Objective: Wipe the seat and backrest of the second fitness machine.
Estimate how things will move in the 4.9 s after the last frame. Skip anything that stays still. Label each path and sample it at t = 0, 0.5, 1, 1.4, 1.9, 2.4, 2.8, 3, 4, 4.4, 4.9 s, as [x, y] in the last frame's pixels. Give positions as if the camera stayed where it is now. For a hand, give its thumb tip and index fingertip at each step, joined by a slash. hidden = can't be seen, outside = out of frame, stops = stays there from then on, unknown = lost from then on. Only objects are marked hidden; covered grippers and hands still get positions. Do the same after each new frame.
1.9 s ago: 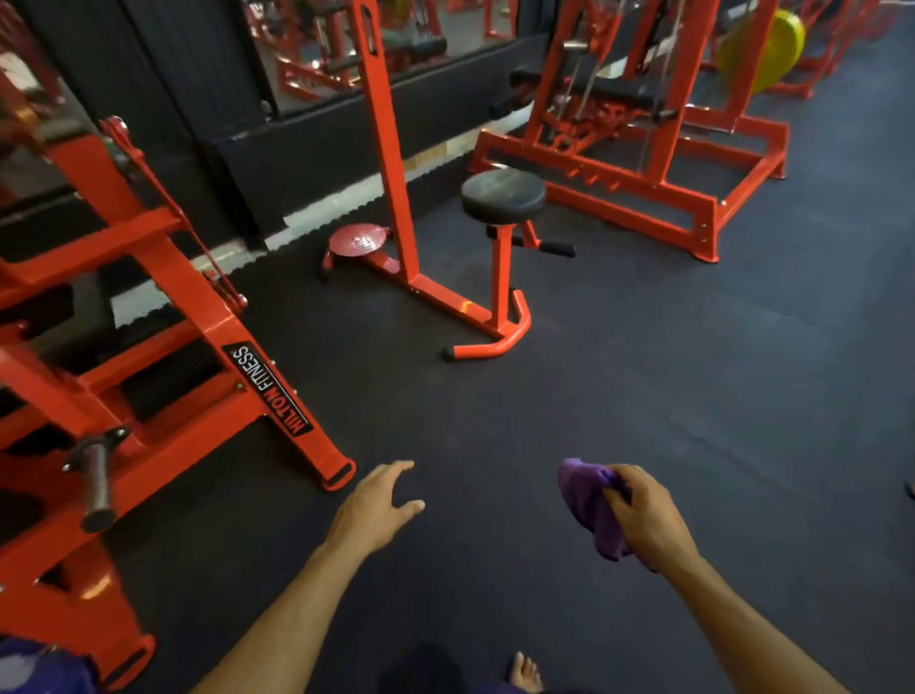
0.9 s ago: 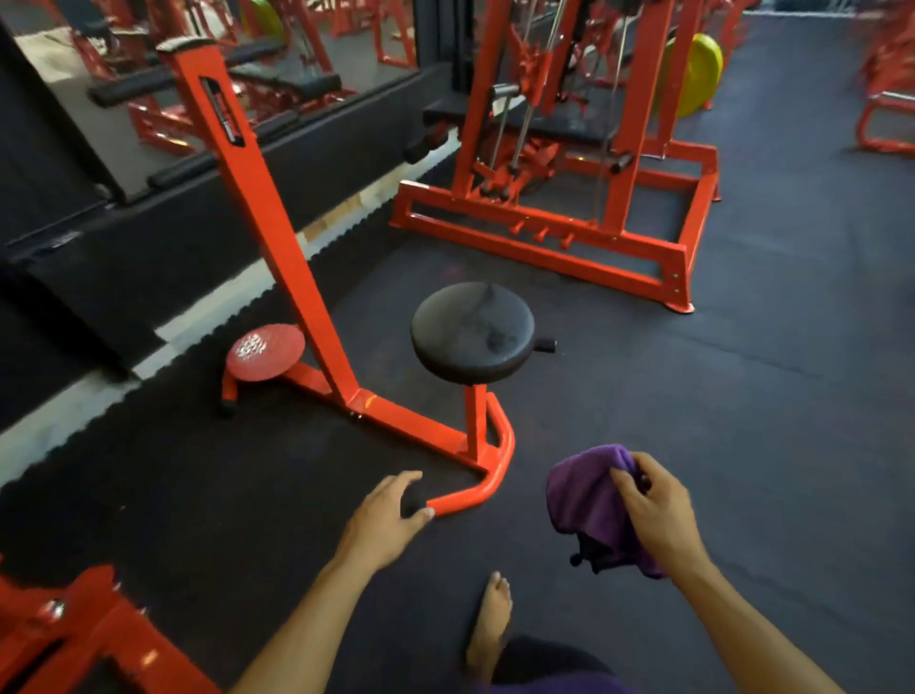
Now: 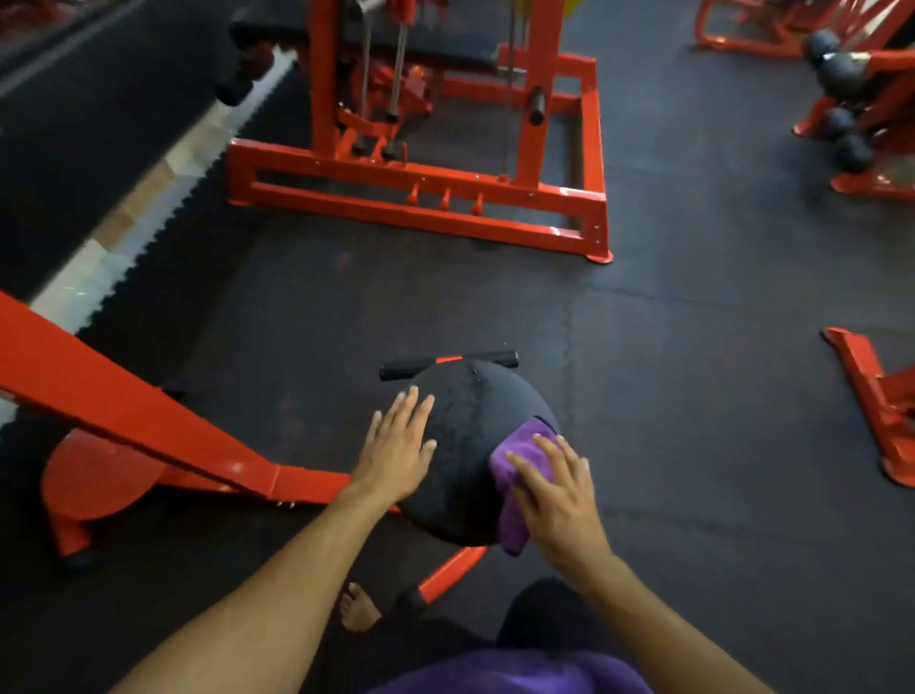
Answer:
purple cloth: [520, 472] [523, 423] [521, 406] [481, 366] [546, 427] [517, 423] [496, 386] [519, 420] [501, 453] [453, 379] [418, 430]
left hand: [431, 441]/[423, 394] [450, 431]/[435, 393] [451, 433]/[430, 396] [450, 435]/[427, 399] [448, 421]/[421, 384] [467, 463]/[431, 440] [463, 465]/[430, 433] [461, 461]/[433, 423] [450, 478]/[421, 460] [433, 470]/[410, 441] [398, 470]/[364, 459]
right hand: [523, 487]/[520, 463] [506, 431]/[513, 401] [510, 426]/[498, 396] [482, 372]/[478, 352] [554, 436]/[539, 407] [515, 450]/[496, 422] [489, 399]/[479, 373] [514, 444]/[501, 413] [508, 478]/[477, 455] [450, 384]/[438, 367] [418, 453]/[396, 440]

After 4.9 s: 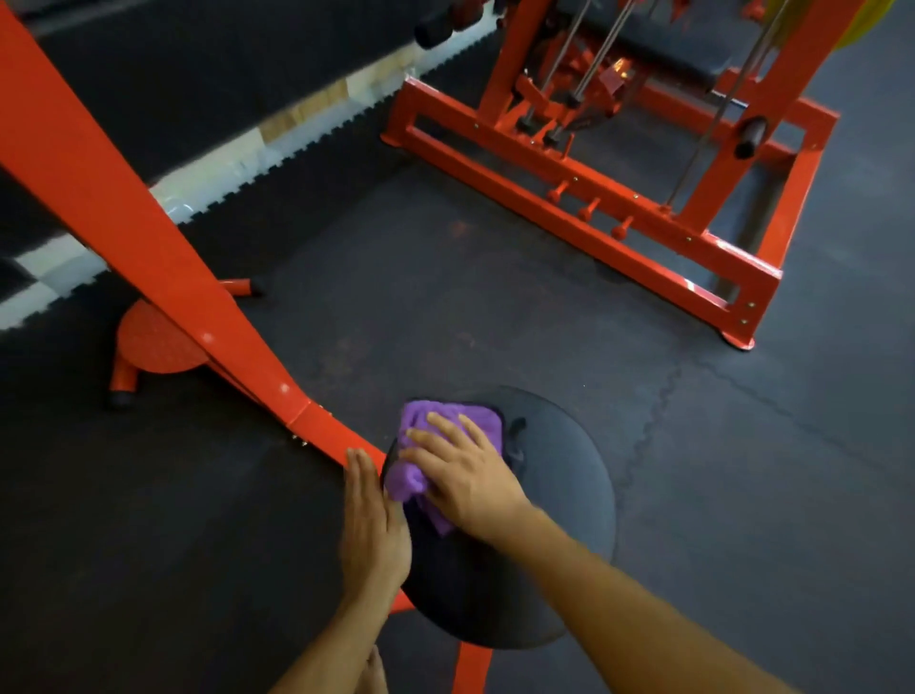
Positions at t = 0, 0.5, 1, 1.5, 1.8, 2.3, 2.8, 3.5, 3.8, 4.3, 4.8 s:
purple cloth: [440, 452] [573, 565] [618, 525] [656, 627] [611, 488] [605, 455] [601, 452] [609, 468] [624, 549] [587, 420] [606, 495]
left hand: [395, 487]/[367, 453] [406, 467]/[386, 432] [500, 546]/[463, 497] [509, 483]/[472, 439] [511, 486]/[486, 432] [513, 490]/[522, 433] [512, 497]/[514, 443] [506, 499]/[545, 455] [516, 512]/[512, 457] [496, 504]/[528, 469] [518, 528]/[526, 472]
right hand: [427, 480]/[411, 450] [557, 581]/[549, 530] [625, 511]/[608, 505] [658, 601]/[662, 578] [607, 461]/[608, 459] [594, 432]/[590, 422] [587, 427]/[586, 424] [601, 449]/[603, 448] [616, 528]/[624, 511] [580, 408]/[579, 408] [607, 464]/[612, 468]

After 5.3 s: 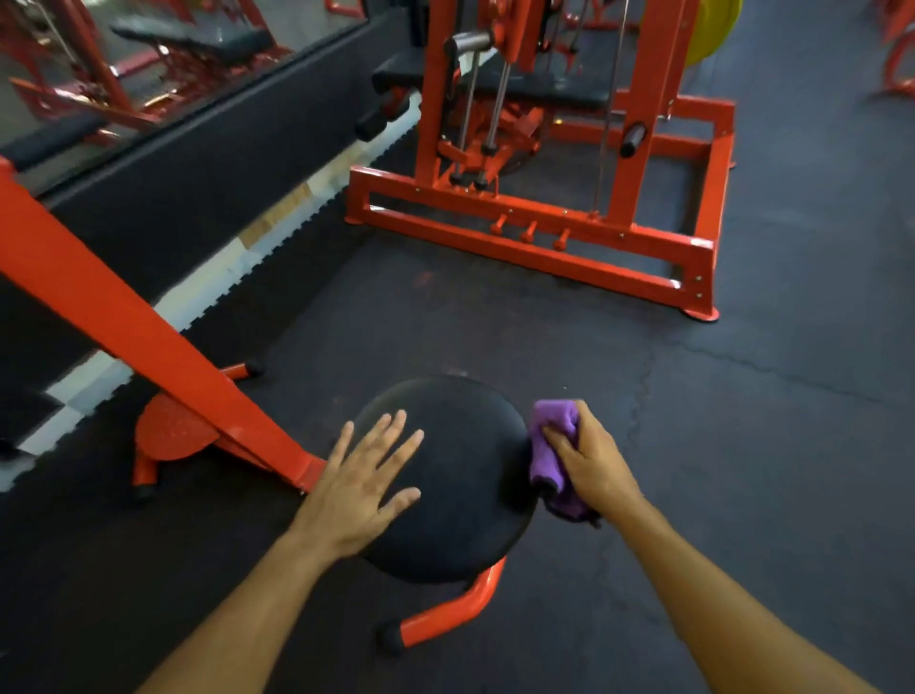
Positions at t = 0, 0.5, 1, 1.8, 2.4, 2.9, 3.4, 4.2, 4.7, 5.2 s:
purple cloth: [556, 458] [423, 568] [121, 670] outside outside outside outside hidden outside outside
left hand: [415, 486]/[418, 430] [276, 596]/[257, 519] outside outside outside outside unknown
right hand: [547, 427]/[548, 420] [404, 552]/[394, 524] [95, 658]/[103, 623] outside outside outside outside unknown

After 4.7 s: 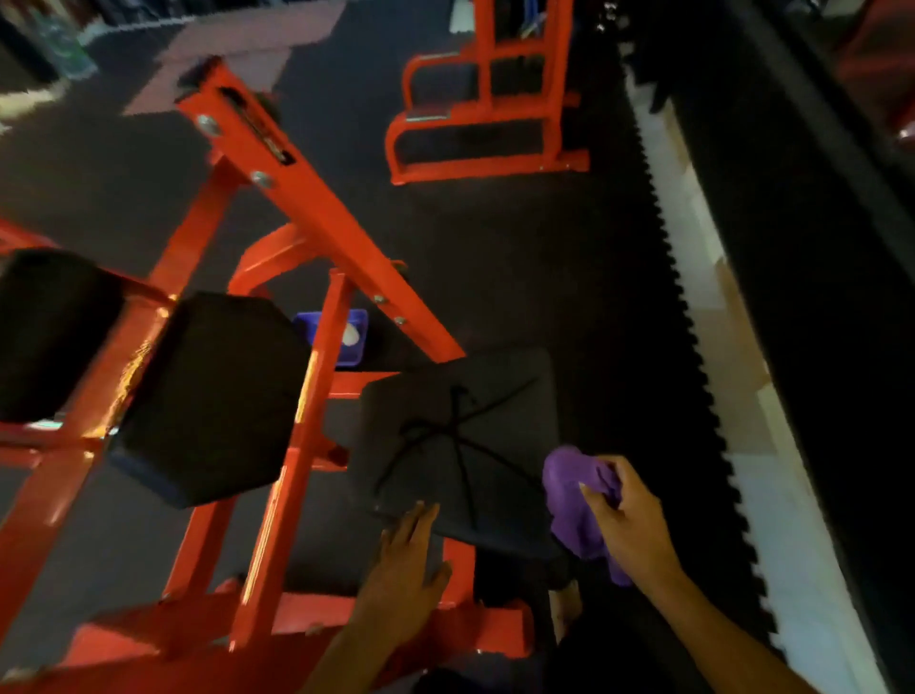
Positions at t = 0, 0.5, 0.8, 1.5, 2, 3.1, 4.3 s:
purple cloth: [582, 505] [526, 470] [515, 480] [558, 479] [546, 360] [553, 417] [557, 455]
left hand: [455, 557]/[434, 494] [503, 420]/[491, 394] [498, 426]/[489, 395] stops
right hand: [575, 485]/[588, 450] [523, 476]/[532, 446] [502, 497]/[533, 458] [553, 471]/[567, 458] [539, 343]/[547, 343] [545, 408]/[559, 389] [551, 447]/[565, 431]

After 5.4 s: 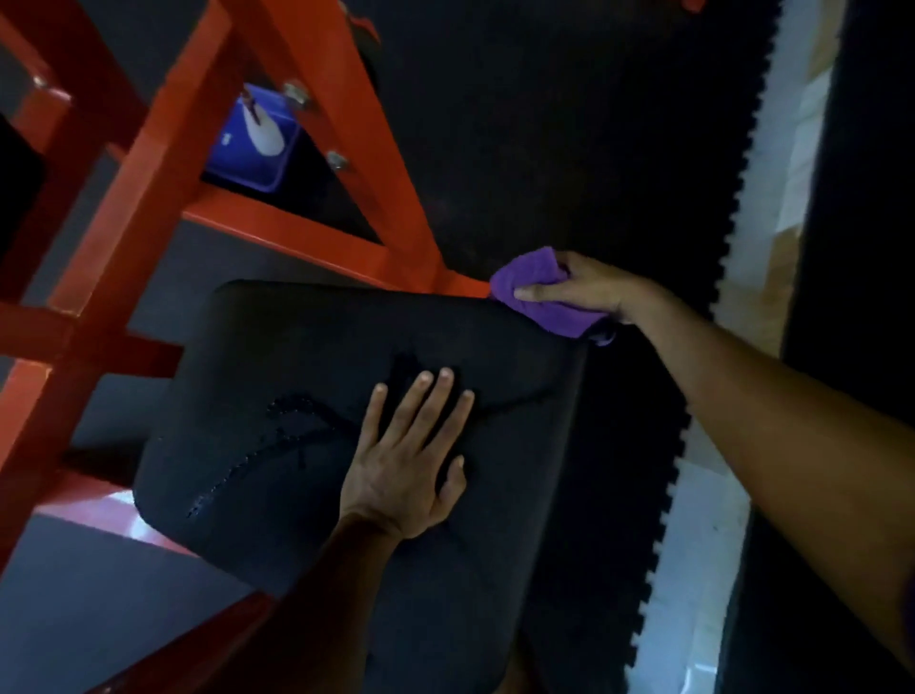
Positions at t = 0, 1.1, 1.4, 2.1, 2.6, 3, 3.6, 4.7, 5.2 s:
purple cloth: [545, 295] [524, 298] [449, 298] [341, 278] [399, 287] [240, 279] [273, 280] [116, 511] [166, 343]
left hand: [454, 454]/[457, 390] [445, 454]/[454, 388] [445, 452]/[452, 387] [305, 401]/[254, 356] [302, 399]/[253, 356] [301, 401]/[255, 357] [304, 409]/[254, 360] [339, 490]/[270, 471] [334, 493]/[266, 475]
right hand: [505, 296]/[521, 274] [492, 318]/[490, 274] [436, 323]/[432, 284] [311, 293]/[310, 255] [368, 307]/[373, 276] [207, 301]/[207, 270] [246, 305]/[249, 275] [143, 537]/[126, 537] [177, 380]/[161, 386]

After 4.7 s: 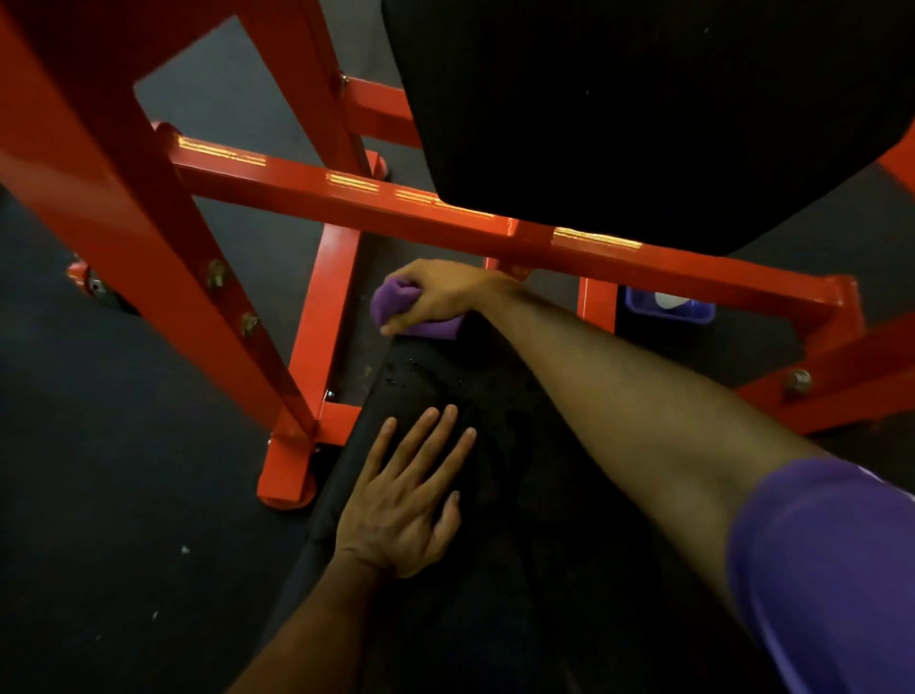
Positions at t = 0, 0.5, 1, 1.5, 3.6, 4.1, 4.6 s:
purple cloth: [412, 309] [558, 322] [507, 315] [415, 325] [279, 593] [272, 610] outside
left hand: [451, 493]/[462, 427] [448, 489]/[459, 425] [449, 491]/[461, 429] [448, 507]/[445, 449] unknown
right hand: [394, 334]/[389, 318] [527, 335]/[515, 320] [482, 331]/[476, 307] [397, 341]/[379, 304] [254, 628]/[269, 591] [233, 658]/[247, 618] outside

